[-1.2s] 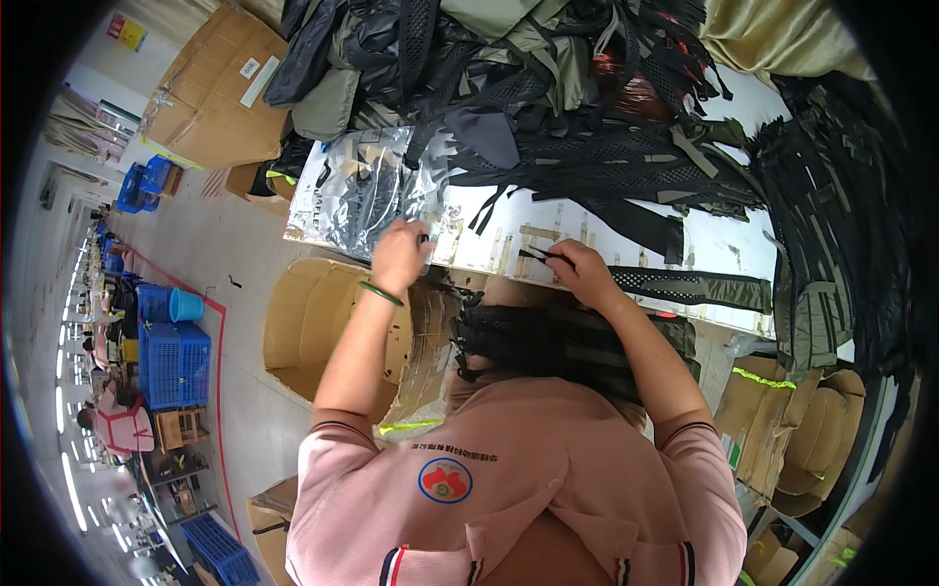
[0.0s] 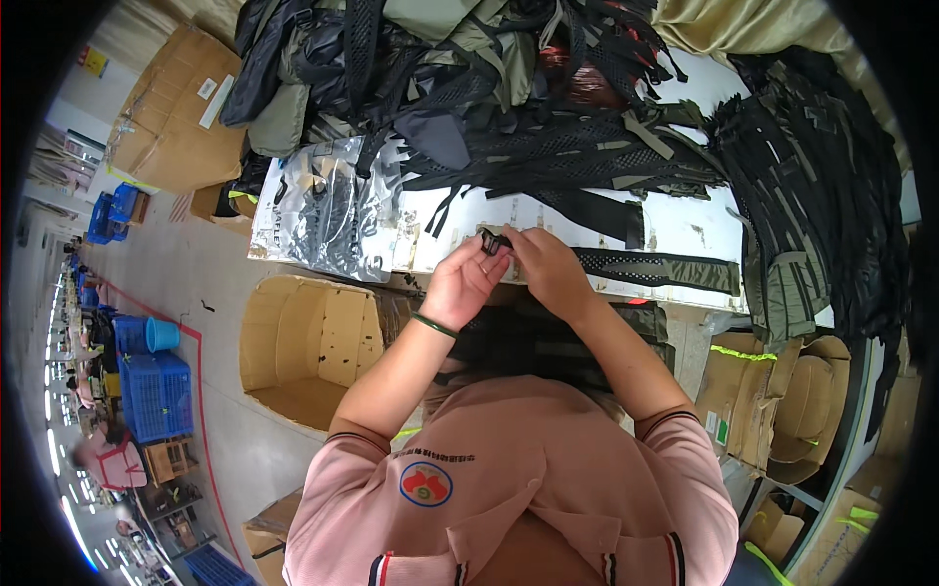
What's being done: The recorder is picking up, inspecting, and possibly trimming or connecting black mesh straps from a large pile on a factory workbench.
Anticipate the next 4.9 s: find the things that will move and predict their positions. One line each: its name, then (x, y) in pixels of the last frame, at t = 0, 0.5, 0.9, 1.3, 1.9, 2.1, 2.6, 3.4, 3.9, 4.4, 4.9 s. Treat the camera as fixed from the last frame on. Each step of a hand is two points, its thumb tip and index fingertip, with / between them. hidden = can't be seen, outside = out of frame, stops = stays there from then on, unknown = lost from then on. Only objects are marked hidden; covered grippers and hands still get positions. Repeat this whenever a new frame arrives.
small black plastic buckle: (490, 242) (491, 241) (505, 251) (509, 253) (514, 253) (517, 259) (540, 249) (545, 263) (543, 271) (536, 278) (536, 289)
left hand: (476, 241)/(483, 241) (479, 234)/(487, 238) (495, 237)/(505, 241) (500, 242)/(513, 248) (495, 242)/(513, 248) (510, 244)/(515, 251) (538, 240)/(531, 241) (533, 271)/(535, 264) (553, 303)/(540, 260) (538, 299)/(531, 270) (522, 300)/(527, 286)
right hand: (524, 257)/(512, 235) (524, 253)/(516, 251) (522, 261)/(513, 260) (526, 259)/(523, 252) (531, 262)/(525, 248) (532, 270)/(519, 248) (548, 271)/(548, 262) (540, 283)/(557, 266) (552, 270)/(577, 262) (546, 280)/(555, 266) (549, 287)/(544, 278)

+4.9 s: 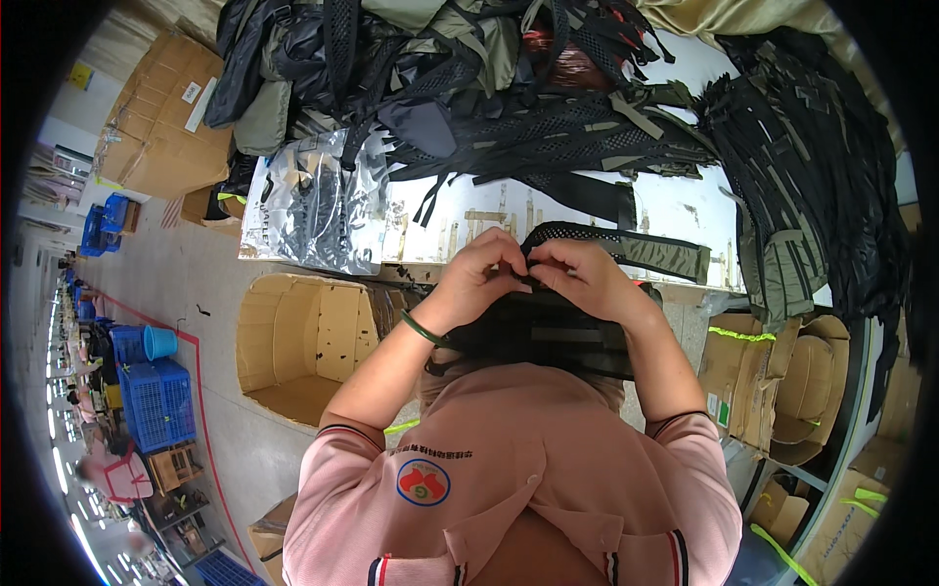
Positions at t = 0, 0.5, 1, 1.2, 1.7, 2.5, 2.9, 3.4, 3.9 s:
black mesh strap with olive end: (610, 243) (597, 290) hidden hidden hidden hidden hidden hidden hidden
bundle of black and olive straps: (540, 331) (540, 331) (540, 327) (541, 345) (606, 297) (780, 203) (786, 202) (792, 220) (792, 220)
left hand: (514, 287)/(519, 273) (501, 308)/(497, 291) (463, 378)/(469, 375) (487, 347)/(505, 360) (541, 335)/(559, 306) (565, 209)/(562, 144) (622, 194)/(619, 136) (583, 230)/(584, 189) (435, 363)/(437, 346)
right hand: (541, 273)/(535, 264) (550, 267)/(545, 254) (529, 343)/(519, 283) (526, 375)/(507, 323) (611, 327)/(610, 262) (752, 234)/(776, 186) (765, 227)/(787, 184) (731, 220)/(738, 201) (536, 346)/(540, 346)

